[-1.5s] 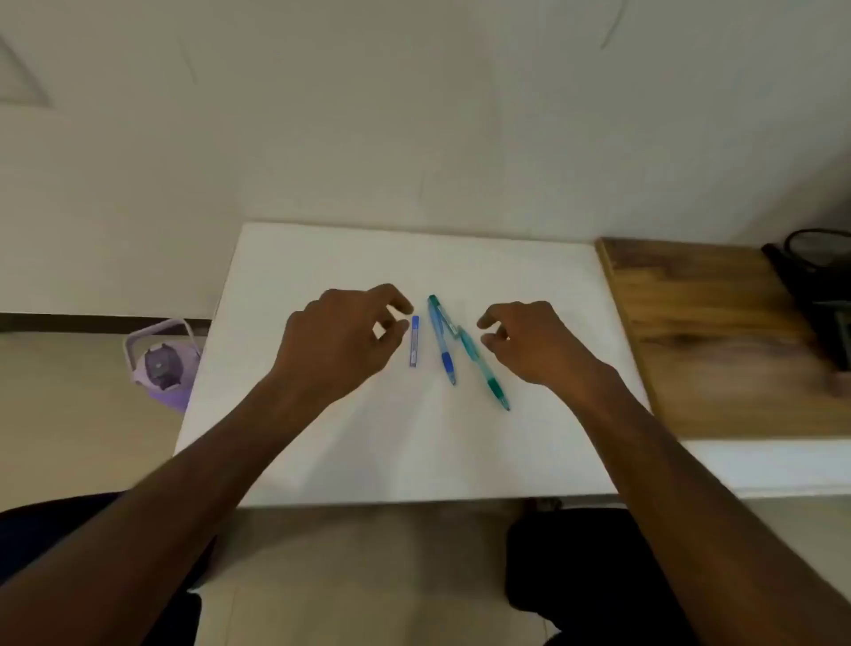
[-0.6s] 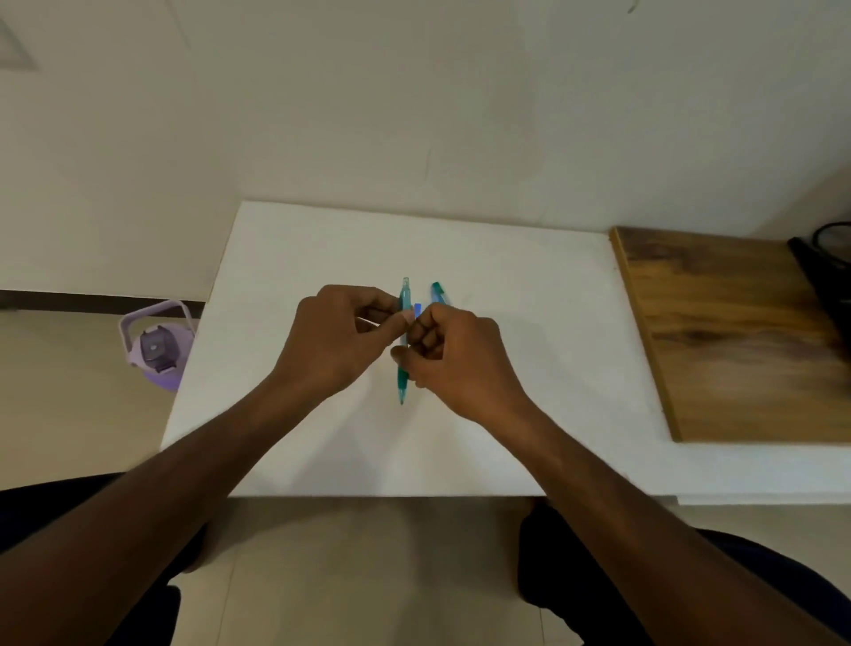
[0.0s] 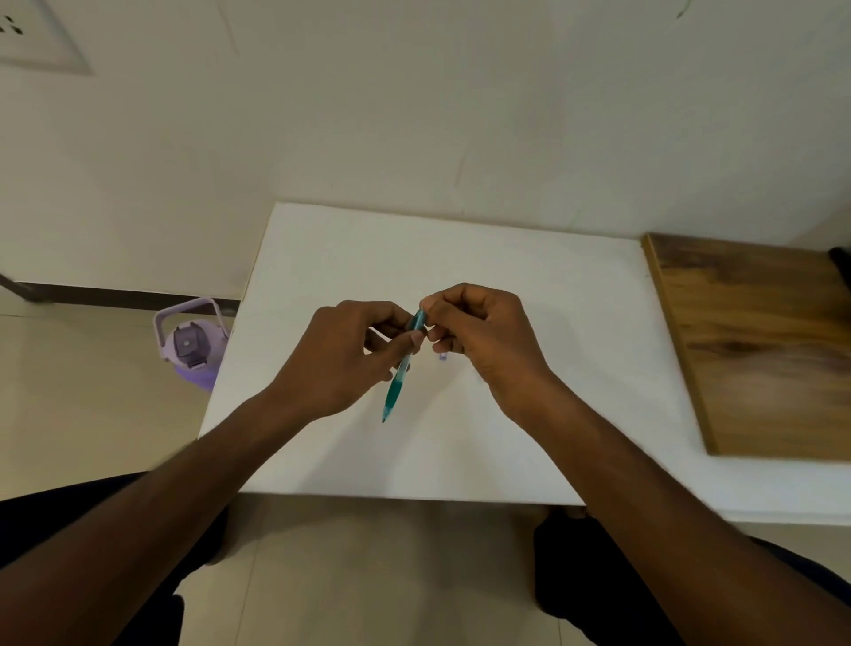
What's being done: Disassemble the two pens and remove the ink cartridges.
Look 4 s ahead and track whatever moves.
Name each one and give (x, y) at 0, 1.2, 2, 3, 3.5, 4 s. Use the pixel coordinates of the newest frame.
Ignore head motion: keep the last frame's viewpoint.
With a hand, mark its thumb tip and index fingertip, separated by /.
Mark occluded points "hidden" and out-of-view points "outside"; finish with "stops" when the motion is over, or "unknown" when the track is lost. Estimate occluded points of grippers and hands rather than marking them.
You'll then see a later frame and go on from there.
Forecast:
teal mechanical pencil: (403, 365) (382, 374) (387, 393) stops
green lead refill tube: hidden hidden hidden (479, 310) (481, 307) (447, 335)
small teal pencil end cap: (423, 310) (421, 379) stops
tiny pencil eraser: hidden (403, 316) hidden (451, 380) stops
dark green refill tube cap: (466, 291) (466, 291) hidden (466, 291) (464, 289) (435, 320)
left hand: (417, 333)/(416, 333) (401, 344)/(392, 339) (416, 362)/(406, 358) (407, 364)/(388, 358) (401, 342)/(380, 346) (432, 308)/(426, 307)
right hand: (430, 302)/(425, 309) (420, 312)/(422, 324) (457, 280)/(454, 295) (487, 318)/(497, 304) (496, 320)/(501, 324) (453, 354)/(461, 352)

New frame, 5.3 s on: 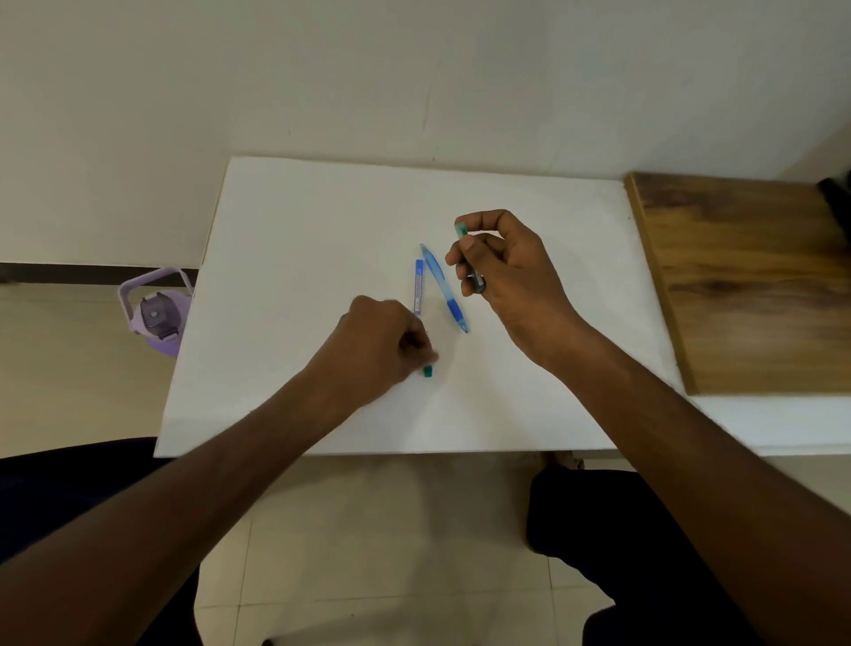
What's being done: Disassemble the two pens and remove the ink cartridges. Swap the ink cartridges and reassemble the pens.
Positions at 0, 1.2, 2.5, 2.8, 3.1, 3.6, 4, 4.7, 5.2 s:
teal mechanical pencil: (362, 354) (362, 354) (362, 354) (362, 354) (362, 354) (362, 354) (362, 354) (356, 347) (385, 297)
green lead refill tube: (471, 258) (385, 295) (453, 243) (489, 252) (497, 286) (483, 296) (481, 299) (475, 305) (475, 305)
thin pencil lead: hidden hidden (419, 237) (378, 218) (388, 239) (400, 276) (396, 279) (456, 234) hidden
left hand: (434, 350)/(424, 346) (318, 225)/(430, 218) (395, 230)/(400, 232) (347, 204)/(348, 206) (361, 223)/(358, 229) (383, 252)/(375, 258) (388, 259)/(384, 268) (370, 321)/(345, 327) (407, 280)/(401, 254)
right hand: (473, 242)/(460, 234) (403, 313)/(388, 295) (437, 242)/(439, 228) (469, 257)/(468, 242) (485, 282)/(483, 270) (469, 292)/(488, 282) (400, 287)/(398, 280) (448, 253)/(446, 254) (441, 220)/(441, 224)

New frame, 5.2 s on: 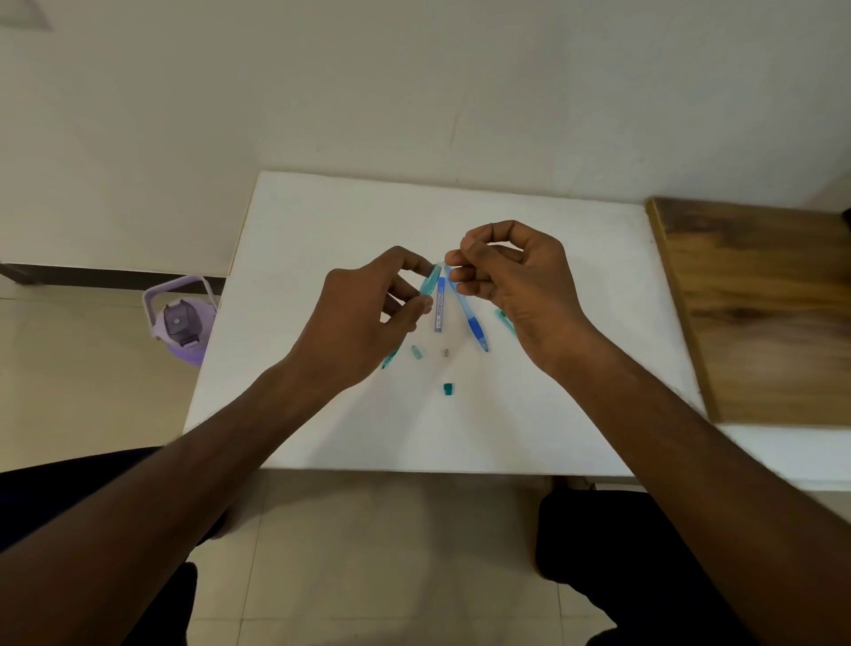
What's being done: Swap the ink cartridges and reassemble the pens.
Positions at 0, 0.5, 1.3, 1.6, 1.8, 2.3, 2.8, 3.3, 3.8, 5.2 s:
teal mechanical pencil: (412, 314) (427, 291) (418, 321) (410, 302) (406, 297) (411, 311) (428, 305) (427, 296) (434, 300) (414, 290)
small teal pencil end cap: (416, 352) (416, 352) (416, 352) (416, 352) (416, 352) (416, 352) (416, 352) (416, 352) (416, 352) (438, 262)
tiny pencil eraser: (447, 352) (447, 352) (447, 352) (447, 352) (448, 338) (450, 303) (453, 264) (450, 275) hidden hidden
left hand: (432, 298)/(427, 272) (435, 298)/(429, 270) (441, 295)/(429, 271) (421, 274)/(412, 230) (418, 269)/(408, 227) (427, 288)/(419, 242) (441, 298)/(443, 270) (433, 300)/(437, 274) (431, 302)/(436, 280) (425, 294)/(420, 263)
right hand: (469, 240)/(468, 244) (464, 249)/(463, 251) (444, 256)/(442, 250) (452, 304)/(458, 306) (439, 345)/(452, 339) (468, 267)/(476, 259) (461, 257)/(456, 261) (458, 270)/(455, 271) (455, 285)/(459, 290) (450, 256)/(451, 244)

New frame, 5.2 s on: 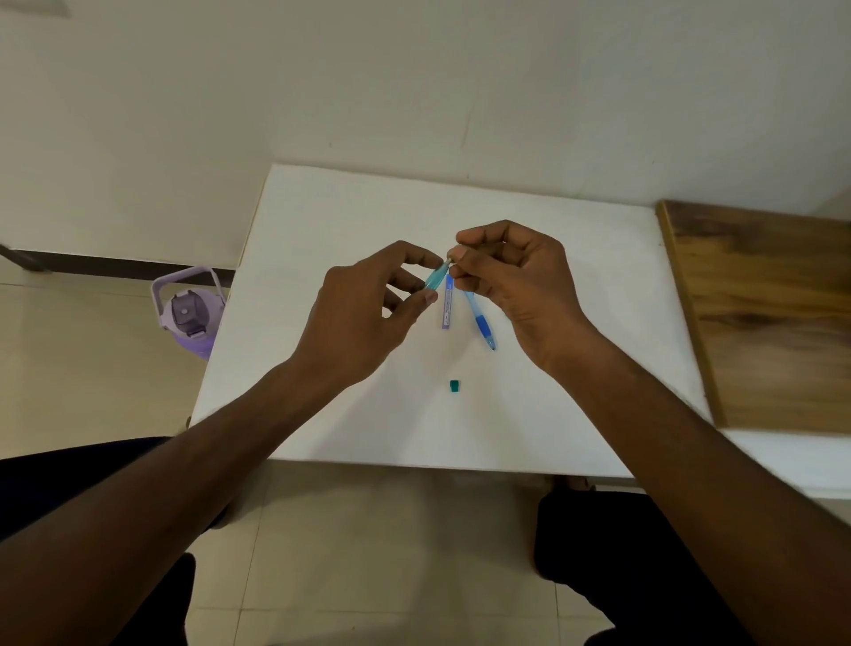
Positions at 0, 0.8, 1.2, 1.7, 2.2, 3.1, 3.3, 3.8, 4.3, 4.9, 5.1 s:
teal mechanical pencil: (431, 285) (406, 337) (408, 353) (409, 367) stops
green lead refill tube: (524, 326) (524, 326) (524, 326) hidden hidden (427, 324) (437, 316) (448, 308) (442, 298) (454, 304) (455, 304)
small teal pencil end cap: (451, 258) (416, 281) (403, 303) hidden hidden hidden hidden hidden (404, 302) stops
dark green refill tube cap: (453, 385) (453, 385) (454, 350) (454, 303) (438, 293) (410, 275) (406, 269) (407, 251) (426, 262) (433, 273) (437, 272)
left hand: (436, 290)/(432, 259) (418, 309)/(405, 295) (413, 329)/(392, 320) (457, 324)/(449, 313) (454, 304)/(451, 293) (407, 276)/(419, 275) (403, 267)/(419, 266) (398, 248)/(420, 246) (420, 246)/(422, 242) (428, 254)/(428, 246) (433, 257)/(433, 248)
right hand: (461, 254)/(464, 242) (472, 285)/(470, 275) (444, 397)/(458, 382) (452, 314)/(463, 300) (454, 307)/(497, 300) (429, 324)/(427, 318) (433, 311)/(426, 299) (424, 305)/(431, 293) (429, 284)/(434, 275) (435, 283)/(440, 277) (438, 281)/(444, 277)

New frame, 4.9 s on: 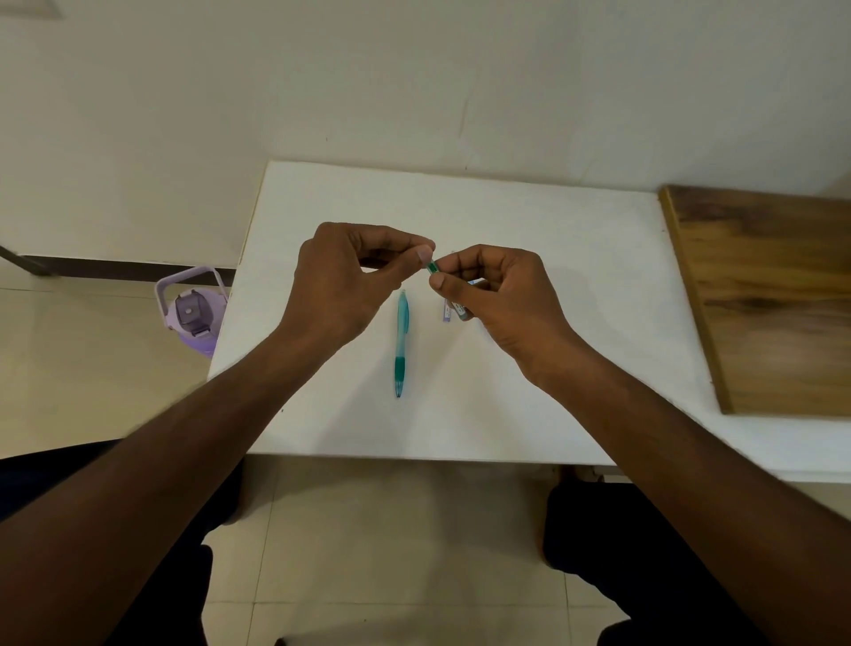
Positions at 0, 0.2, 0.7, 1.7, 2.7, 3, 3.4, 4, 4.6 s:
teal mechanical pencil: (402, 344) (402, 344) (402, 344) (392, 321) (401, 288) (404, 276) stops
blue mechanical pencil: (488, 324) (488, 324) (488, 324) (476, 290) (438, 327) (440, 342) (439, 341) (441, 350) (435, 372)
green lead refill tube: (452, 294) (453, 295) (526, 294) hidden hidden (524, 305) stops
small teal pencil end cap: (403, 294) (403, 294) (403, 294) (401, 275) stops
dark green refill tube cap: (431, 264) (435, 263) (513, 268) hidden hidden hidden (512, 280) stops
small light blue pencil end cap: (456, 255) (456, 255) (456, 255) (458, 254) (453, 268) (507, 225) hidden hidden (495, 331)
tiny pencil eraser: hidden hidden hidden hidden hidden (466, 286) hidden hidden (502, 317)
left hand: (426, 245)/(425, 237) (430, 248)/(431, 239) (414, 320)/(382, 318) (404, 320)/(370, 331) (463, 292)/(461, 305) (467, 305)/(466, 321) (464, 304)/(463, 300) (466, 311)/(463, 311) (462, 334)/(440, 332)
right hand: (433, 274)/(439, 268) (436, 272)/(442, 268) (507, 278)/(528, 275) (475, 306)/(490, 305) (464, 262)/(457, 272) (505, 225)/(503, 242) (485, 316)/(507, 317) (465, 278)/(463, 294) (509, 315)/(520, 319)

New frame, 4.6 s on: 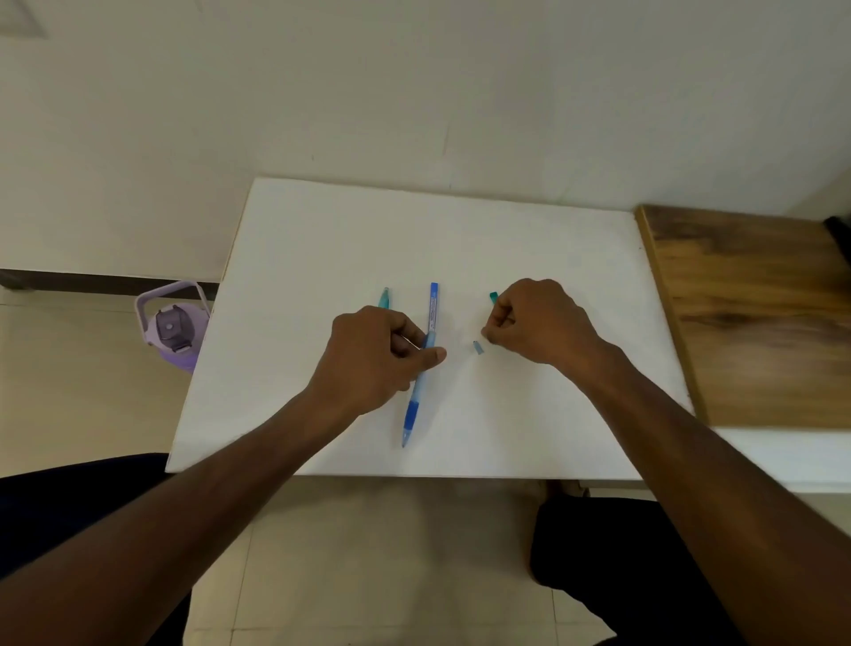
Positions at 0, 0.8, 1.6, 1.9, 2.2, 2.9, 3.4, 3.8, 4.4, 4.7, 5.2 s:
blue lead refill tube: (432, 310) (433, 301) (430, 308) (431, 304) (418, 294) (414, 306) (417, 321) (418, 320) (458, 280) (439, 281) (434, 293)
blue refill tube cap: (433, 286) (426, 292) (445, 312) (452, 320) (452, 323) (452, 323) (452, 323) (452, 323) (452, 323) (452, 323) hidden
left hand: (445, 350)/(424, 348) (433, 345)/(395, 345) (431, 309)/(426, 310) (429, 308)/(421, 307) (423, 298)/(410, 301) (290, 231)/(403, 217) (311, 241)/(418, 229) (308, 235)/(415, 220) (417, 251)/(425, 255) (422, 259)/(421, 255) (417, 260)/(415, 252)
right hand: (492, 331)/(502, 335) (424, 307)/(443, 297) (472, 239)/(467, 236) (443, 327)/(460, 324) (442, 287)/(436, 281) (394, 310)/(399, 292) (406, 321)/(410, 302) (411, 321)/(419, 298) (453, 269)/(461, 260) (445, 279)/(451, 269) (429, 289)/(442, 284)

